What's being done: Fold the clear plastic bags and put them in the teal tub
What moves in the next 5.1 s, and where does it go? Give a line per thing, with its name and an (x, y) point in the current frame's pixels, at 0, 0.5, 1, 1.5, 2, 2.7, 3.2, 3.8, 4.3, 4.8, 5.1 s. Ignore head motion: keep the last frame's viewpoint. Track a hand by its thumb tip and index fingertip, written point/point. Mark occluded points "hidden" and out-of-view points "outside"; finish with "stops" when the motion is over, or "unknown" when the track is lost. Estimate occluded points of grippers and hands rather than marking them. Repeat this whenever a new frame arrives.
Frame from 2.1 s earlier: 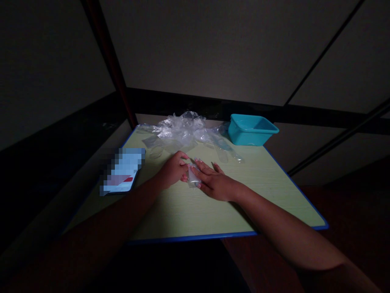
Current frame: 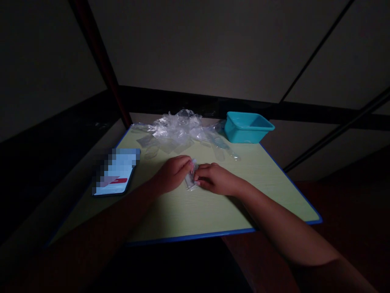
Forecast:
small folded clear plastic bag: (191, 177) (199, 177) (195, 178) stops
left hand: (193, 163)/(192, 173) (193, 185)/(194, 186) (193, 192)/(192, 175) (192, 194)/(197, 169) (192, 195)/(195, 167) unknown
right hand: (199, 184)/(195, 184) (203, 161)/(198, 161) (201, 163)/(198, 167) (203, 162)/(202, 169) (201, 160)/(196, 176) (203, 166)/(201, 176) (202, 163)/(197, 172) (203, 162)/(198, 170) (233, 140)/(202, 146) (231, 146)/(205, 147) (234, 151)/(206, 145)

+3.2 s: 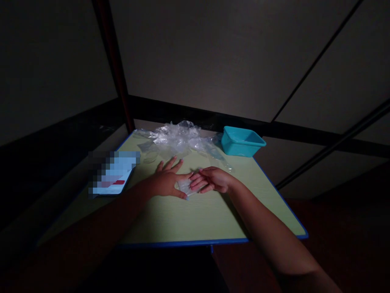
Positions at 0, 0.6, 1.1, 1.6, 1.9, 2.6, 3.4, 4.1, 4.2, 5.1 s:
left hand: (186, 200)/(191, 174) (186, 198)/(191, 174) (187, 200)/(192, 176) (188, 200)/(194, 176) (196, 178)/(198, 167) (182, 161)/(184, 169) (182, 163)/(183, 170) (185, 161)/(185, 166) (185, 161)/(186, 166) (186, 161)/(189, 164)
right hand: (198, 171)/(192, 180) (199, 171)/(193, 178) (227, 152)/(198, 155) (224, 157)/(201, 156) (226, 162)/(202, 154) (216, 171)/(198, 155) (213, 171)/(195, 157) (210, 171)/(200, 165) (210, 171)/(200, 165) (208, 172)/(195, 163)

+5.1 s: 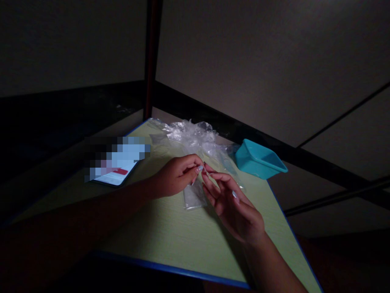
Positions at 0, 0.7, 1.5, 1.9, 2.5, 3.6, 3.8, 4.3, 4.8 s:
left hand: (202, 169)/(204, 173) (198, 173)/(199, 175) (200, 174)/(198, 177) (201, 172)/(200, 176) (207, 175)/(207, 176) (199, 163)/(201, 163) (195, 161)/(198, 166) (198, 177)/(208, 162) (200, 184)/(217, 163)
right hand: (233, 194)/(217, 177) (223, 207)/(206, 179) (209, 224)/(199, 177) (219, 225)/(201, 176) (250, 182)/(224, 168) (250, 182)/(212, 168) (250, 181)/(210, 170) stops

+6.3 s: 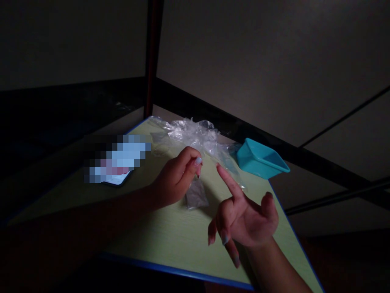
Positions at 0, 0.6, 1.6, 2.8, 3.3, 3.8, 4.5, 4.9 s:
small folded clear plastic bag: (196, 195) (196, 195) (196, 195) (190, 194) (189, 192) (191, 193) (195, 196) (194, 195)
left hand: (199, 162)/(201, 167) (201, 165)/(205, 169) (202, 168)/(204, 174) (194, 154)/(195, 160) (195, 155)/(196, 159) (195, 159)/(195, 160) (200, 165)/(193, 185) (198, 167)/(194, 185)
right hand: (267, 189)/(213, 171) (266, 185)/(206, 173) (264, 181)/(205, 172) (191, 207)/(191, 178) (183, 201)/(183, 176) (179, 205)/(177, 182) (230, 170)/(220, 168) (223, 172)/(214, 173)

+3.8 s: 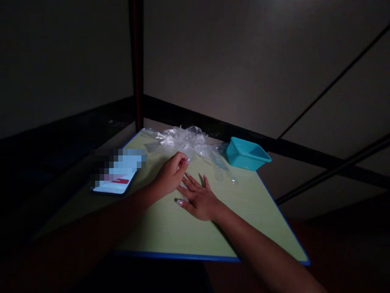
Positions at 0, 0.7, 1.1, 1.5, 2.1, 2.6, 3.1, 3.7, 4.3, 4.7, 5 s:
small folded clear plastic bag: (188, 193) (192, 194) (191, 194) (192, 194) (192, 196) (193, 194) (195, 195) (199, 190) (196, 176) stops
left hand: (187, 162)/(187, 163) (192, 166)/(189, 185) (191, 168)/(189, 185) (191, 168)/(188, 186) (190, 169)/(189, 186) (194, 169)/(190, 185) (197, 174)/(192, 168) (201, 188)/(199, 184) (197, 176)/(191, 173) stops
right hand: (178, 204)/(174, 185) (219, 167)/(210, 166) (213, 170)/(205, 172) (208, 174)/(201, 176) (204, 177)/(204, 179) (203, 177)/(202, 181) (206, 179)/(202, 190) (212, 177)/(207, 183) (204, 177)/(204, 170) (203, 177)/(200, 182) (205, 177)/(202, 183)

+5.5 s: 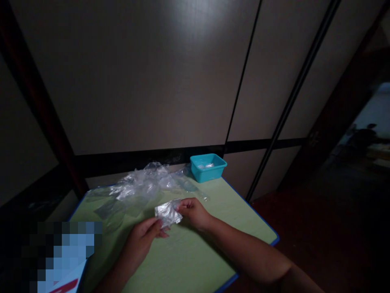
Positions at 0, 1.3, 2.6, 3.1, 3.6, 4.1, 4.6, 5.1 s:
small folded clear plastic bag: (169, 213) (205, 164) hidden hidden (204, 164) stops
left hand: (167, 220)/(168, 221) (160, 215)/(165, 219) stops
right hand: (175, 207)/(179, 214) (203, 161)/(206, 164) unknown

